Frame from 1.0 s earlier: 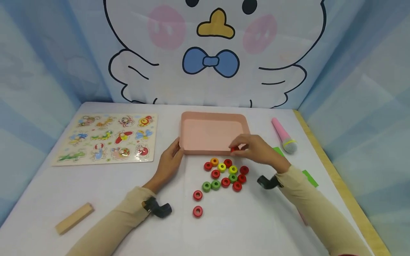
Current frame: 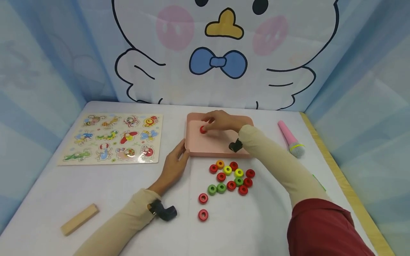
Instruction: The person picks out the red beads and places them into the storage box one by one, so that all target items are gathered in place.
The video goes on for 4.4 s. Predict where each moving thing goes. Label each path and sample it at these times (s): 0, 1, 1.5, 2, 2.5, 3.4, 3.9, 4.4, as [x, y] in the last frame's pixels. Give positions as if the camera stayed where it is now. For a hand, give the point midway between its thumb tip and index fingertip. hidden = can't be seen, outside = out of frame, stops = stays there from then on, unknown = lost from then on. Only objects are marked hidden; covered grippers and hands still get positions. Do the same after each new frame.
red bead: [250, 174] [250, 173] [252, 171] [230, 132] [219, 133] stops
red bead: [248, 182] [248, 182] [248, 182] [248, 182] [248, 182] [248, 182] [248, 186] [251, 165]
right hand: [203, 125] [250, 173] [250, 171] [230, 134] [219, 133] [245, 160] [246, 186] [249, 166]

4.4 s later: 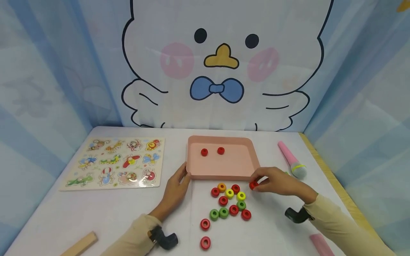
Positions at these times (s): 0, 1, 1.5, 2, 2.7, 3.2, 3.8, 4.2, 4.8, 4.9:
red bead: [254, 185] [233, 152] stops
red bead: [246, 215] [246, 215] [246, 215] [246, 215] [246, 215] [246, 217] [244, 178] [225, 160] [215, 156] [216, 156]
right hand: [252, 186] [232, 153] [235, 150] [248, 178] [244, 215] [244, 217] [243, 178] [223, 160] [214, 158] [214, 157]

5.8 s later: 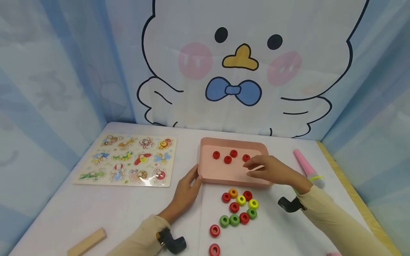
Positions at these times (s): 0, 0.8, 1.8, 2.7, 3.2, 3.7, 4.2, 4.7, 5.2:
red bead: [247, 196] [248, 196] [250, 192] [238, 162] stops
right hand: [246, 171] [247, 196] [249, 192] [236, 162] [240, 161] [248, 171] [230, 192] [223, 197] [224, 196]

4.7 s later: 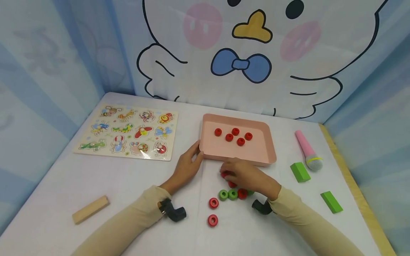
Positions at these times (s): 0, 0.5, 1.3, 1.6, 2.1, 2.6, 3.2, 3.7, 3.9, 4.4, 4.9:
red bead: [225, 174] [224, 173] [253, 146] stops
red bead: [232, 184] [232, 184] [232, 184] [232, 184] [232, 184] [232, 184] [232, 183] [232, 175] [234, 160] [222, 143] [220, 142]
right hand: [223, 176] [224, 175] [253, 147] [253, 148] [252, 148] [234, 181] [231, 187] [232, 178] [234, 162] [221, 144] [218, 142]

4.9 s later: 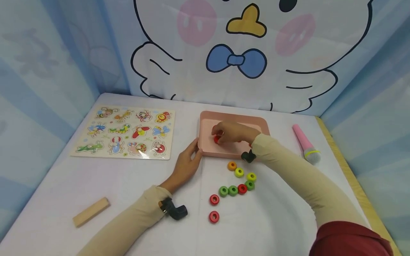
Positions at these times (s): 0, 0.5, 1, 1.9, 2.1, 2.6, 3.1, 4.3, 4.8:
red bead: [242, 189] [242, 189] [242, 189] [242, 191] [242, 191] [245, 170] [232, 145] hidden [232, 142]
right hand: [216, 139] [234, 155] [241, 188] [241, 194] [240, 193] [244, 172] [231, 145] [227, 152] [212, 199]

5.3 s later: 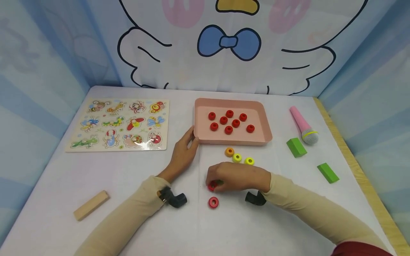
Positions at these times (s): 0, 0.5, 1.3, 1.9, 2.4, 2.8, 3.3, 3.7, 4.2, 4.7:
red bead: [211, 187] [212, 178] [241, 136] stops
red bead: [213, 203] [213, 203] [213, 203] [213, 203] [213, 203] [213, 203] [213, 203] [214, 207] [213, 178] [209, 127]
right hand: [212, 190] [212, 180] [240, 136] [241, 137] [241, 136] [221, 166] [212, 208] [213, 211] [212, 182] [208, 130]

